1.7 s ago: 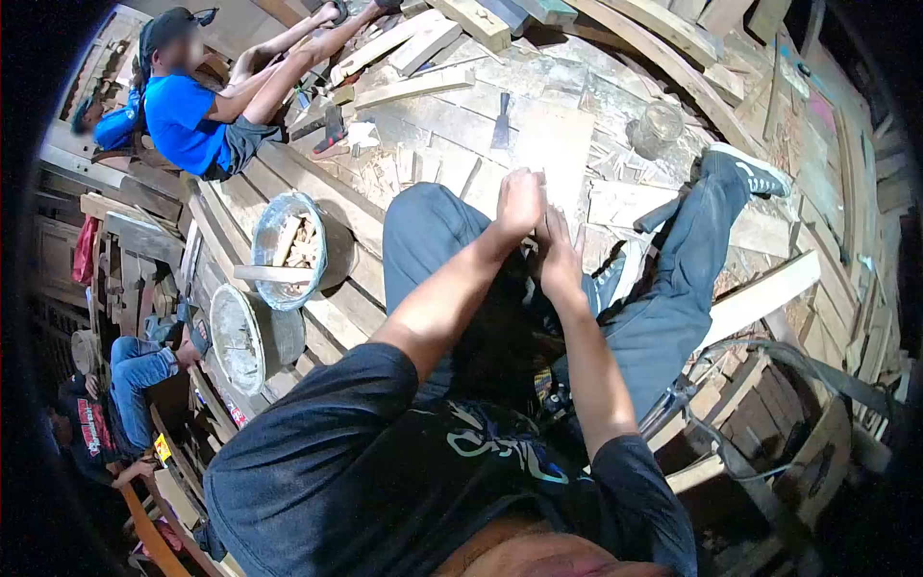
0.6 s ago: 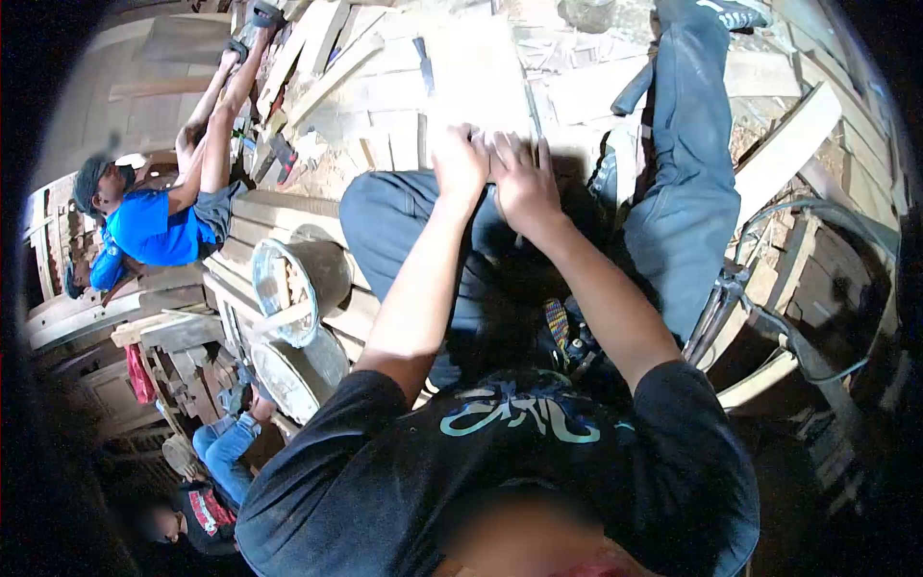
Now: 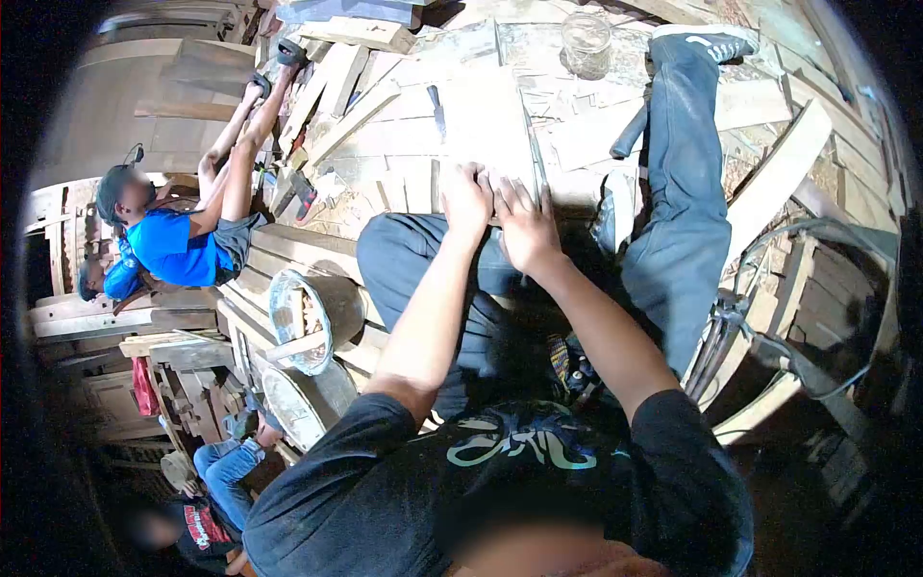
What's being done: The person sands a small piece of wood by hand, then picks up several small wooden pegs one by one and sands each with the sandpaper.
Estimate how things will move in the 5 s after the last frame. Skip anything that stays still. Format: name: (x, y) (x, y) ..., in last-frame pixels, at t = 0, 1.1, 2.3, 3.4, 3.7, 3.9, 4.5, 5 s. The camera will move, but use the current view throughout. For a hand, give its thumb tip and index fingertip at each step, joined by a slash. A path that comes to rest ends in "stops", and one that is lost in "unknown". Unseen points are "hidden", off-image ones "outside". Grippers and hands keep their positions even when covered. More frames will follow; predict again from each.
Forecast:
small thin wooden peg: hidden (483, 175) (512, 180) hidden hidden hidden hidden hidden
left hand: (482, 174)/(476, 171) (464, 171)/(467, 159) (497, 188)/(499, 180) (475, 177)/(472, 169) (475, 176)/(471, 172) (477, 177)/(471, 173) (476, 169)/(470, 168) (480, 182)/(476, 179)
right hand: (504, 221)/(500, 191) (499, 194)/(503, 173) (521, 182)/(520, 171) (502, 206)/(497, 192) (500, 221)/(489, 195) (501, 224)/(492, 198) (502, 229)/(493, 200) (511, 219)/(497, 196)

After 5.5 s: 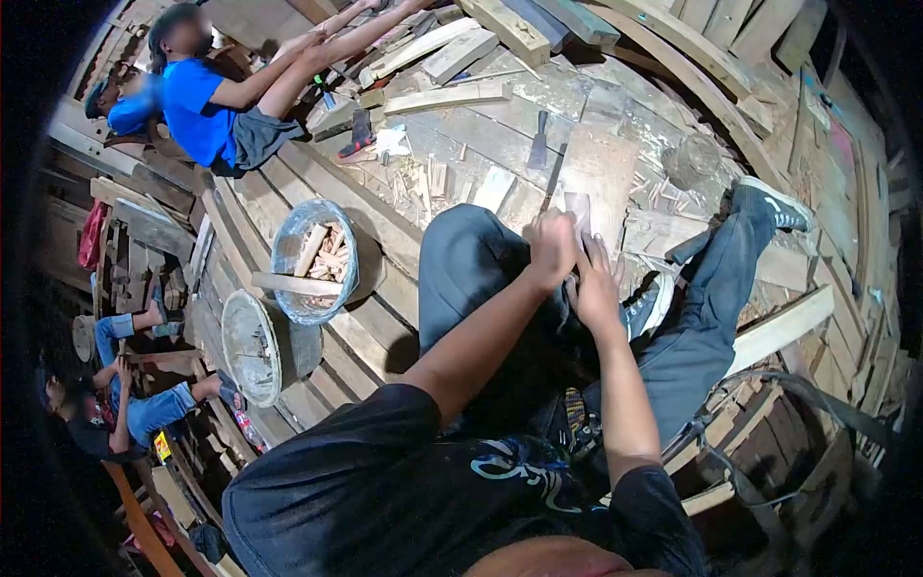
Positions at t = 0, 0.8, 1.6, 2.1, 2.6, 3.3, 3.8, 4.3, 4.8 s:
pink sandpaper piece: (578, 213) (578, 213) (578, 213) (578, 213) (578, 213) (598, 220) (601, 233) (600, 228) (594, 220)
small thin wooden peg: hidden hidden (583, 213) (589, 222) (619, 268) (596, 254) (605, 266) (598, 265) (588, 264)
left hand: (571, 227)/(571, 223) (583, 218)/(582, 214) (579, 205)/(587, 200) (581, 209)/(586, 210) (566, 216)/(551, 197) (604, 230)/(593, 205) (605, 234)/(594, 232) (604, 231)/(595, 228) (599, 220)/(589, 222)
right hand: (574, 280)/(577, 241) (590, 270)/(581, 244) (582, 222)/(586, 211) (597, 233)/(588, 227) (618, 271)/(613, 270) (594, 263)/(594, 257) (607, 273)/(607, 267) (601, 268)/(601, 264) (596, 275)/(594, 270)

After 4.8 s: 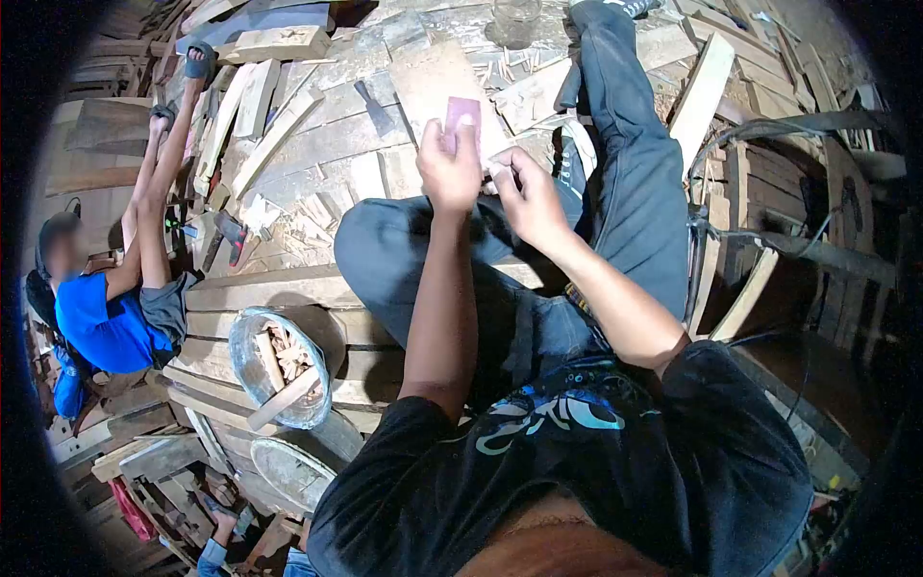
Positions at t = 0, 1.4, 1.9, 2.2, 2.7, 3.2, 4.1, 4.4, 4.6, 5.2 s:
pink sandpaper piece: (461, 124) (461, 123) (468, 126) (484, 137) (480, 136) (476, 134) (415, 133) (474, 130) (479, 129) (460, 126)
small thin wooden peg: (487, 164) (491, 163) (495, 161) (503, 153) (499, 158) (491, 162) (490, 163) (495, 158) (498, 157) (486, 164)
left hand: (466, 121)/(459, 130) (474, 126)/(461, 125) (474, 126)/(462, 133) (481, 132)/(468, 135) (482, 130)/(468, 133) (475, 128)/(458, 134) (417, 119)/(419, 120) (480, 131)/(471, 140) (480, 127)/(469, 139) (472, 124)/(464, 125)

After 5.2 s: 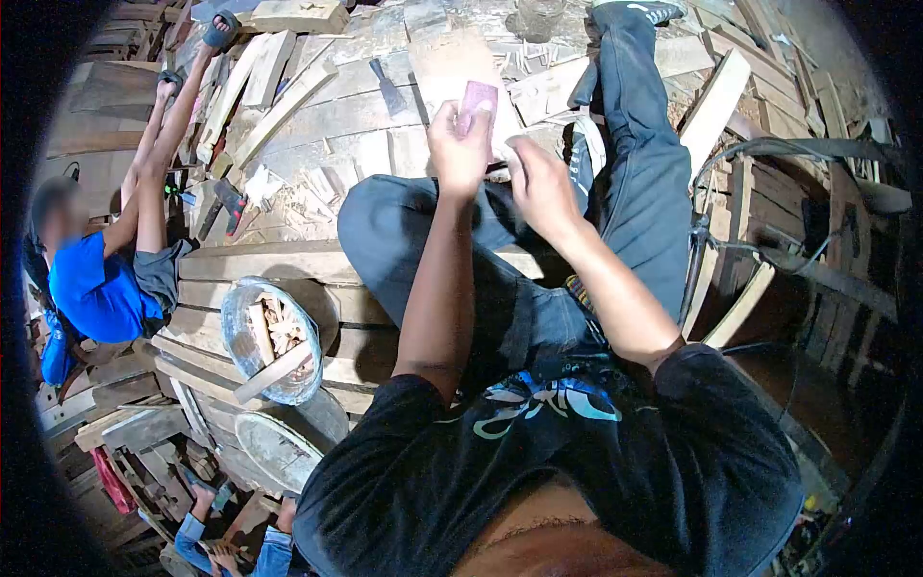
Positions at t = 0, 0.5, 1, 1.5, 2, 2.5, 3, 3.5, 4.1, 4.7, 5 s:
pink sandpaper piece: (477, 111) (495, 115) (499, 121) (499, 121) (489, 118) (486, 116) (491, 118) (495, 116) (500, 123) (457, 112) (490, 116)
small thin wooden peg: (502, 150) (511, 144) (517, 144) (514, 149) (509, 152) (506, 153) (510, 153) (513, 148) (516, 152) (527, 135) (519, 143)
left hand: (491, 109)/(483, 109) (502, 117)/(498, 119) (503, 121)/(496, 130) (504, 121)/(502, 118) (502, 113)/(499, 116) (496, 116)/(491, 124) (498, 114)/(495, 120) (504, 117)/(501, 119) (511, 118)/(508, 119) (454, 98)/(462, 96) (499, 109)/(506, 109)
right hand: (514, 162)/(511, 146) (519, 154)/(521, 140) (526, 153)/(526, 141) (521, 159)/(521, 147) (520, 160)/(519, 147) (515, 164)/(511, 152) (517, 162)/(517, 149) (523, 159)/(522, 144) (523, 163)/(521, 147) (535, 136)/(533, 130) (522, 149)/(522, 140)

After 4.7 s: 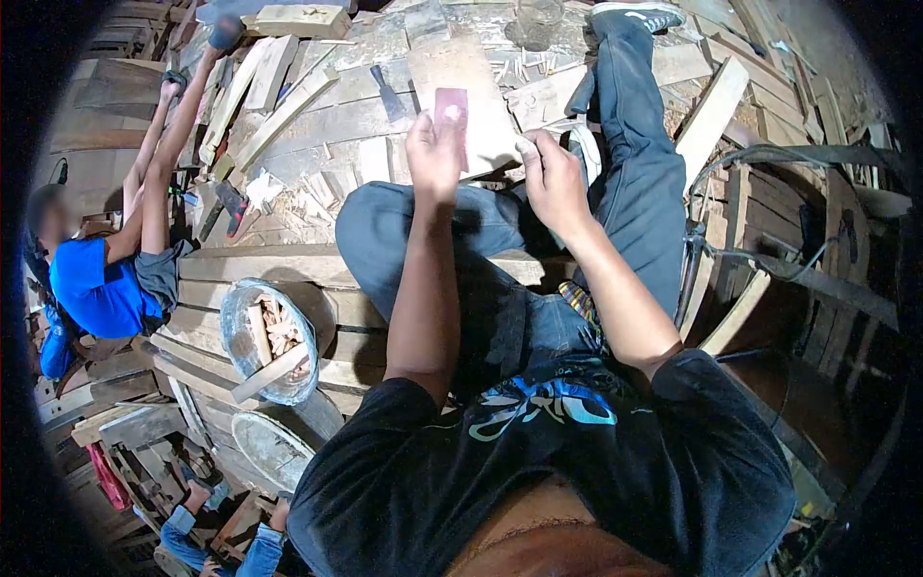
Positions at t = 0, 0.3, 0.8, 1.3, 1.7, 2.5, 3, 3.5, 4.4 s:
pink sandpaper piece: (451, 121) (484, 125) (476, 119) (486, 124) (483, 124) (497, 133) (497, 129) (489, 124) (496, 130)
small thin wooden peg: (519, 144) (511, 152) (505, 154) (510, 155) (503, 160) (515, 150) (512, 152) (506, 157) (517, 142)
left hand: (449, 107)/(457, 105) (492, 118)/(500, 118) (488, 115)/(488, 110) (499, 119)/(501, 117) (493, 118)/(496, 119) (506, 122)/(507, 122) (505, 126)/(508, 132) (493, 116)/(494, 118) (502, 117)/(505, 123)
right hand: (527, 145)/(525, 139) (514, 158)/(515, 149) (511, 166)/(512, 154) (515, 162)/(518, 151) (512, 172)/(512, 160) (520, 159)/(521, 149) (519, 161)/(519, 153) (510, 164)/(514, 156) (522, 151)/(522, 143)

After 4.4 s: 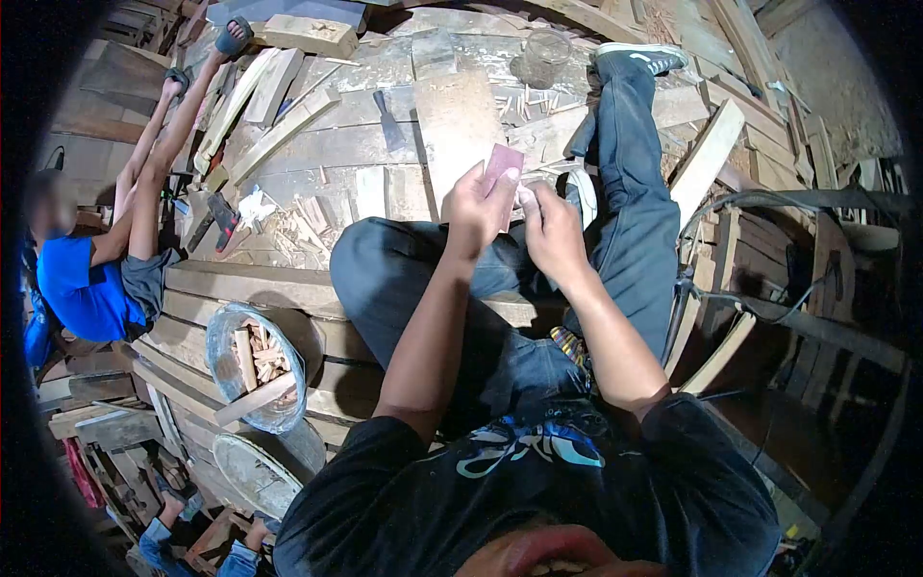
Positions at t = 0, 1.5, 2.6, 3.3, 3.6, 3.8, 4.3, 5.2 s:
pink sandpaper piece: (502, 176) (430, 157) (504, 171) (497, 174) (420, 162) (464, 164) (455, 154) (455, 154)
small thin wooden peg: (522, 190) (525, 192) (519, 205) (519, 189) (526, 179) (521, 181) (514, 171) (525, 167)
left hand: (510, 164)/(512, 169) (435, 147)/(444, 149) (512, 169)/(508, 163) (502, 164)/(502, 160) (414, 150)/(428, 149) (461, 156)/(454, 157) (513, 176)/(522, 169) (512, 191)/(506, 174)
right hand: (527, 201)/(527, 192) (528, 192)/(526, 198) (528, 211)/(534, 204) (523, 198)/(531, 195) (547, 196)/(544, 183) (543, 200)/(535, 181) (526, 181)/(521, 169) (554, 159)/(550, 149)

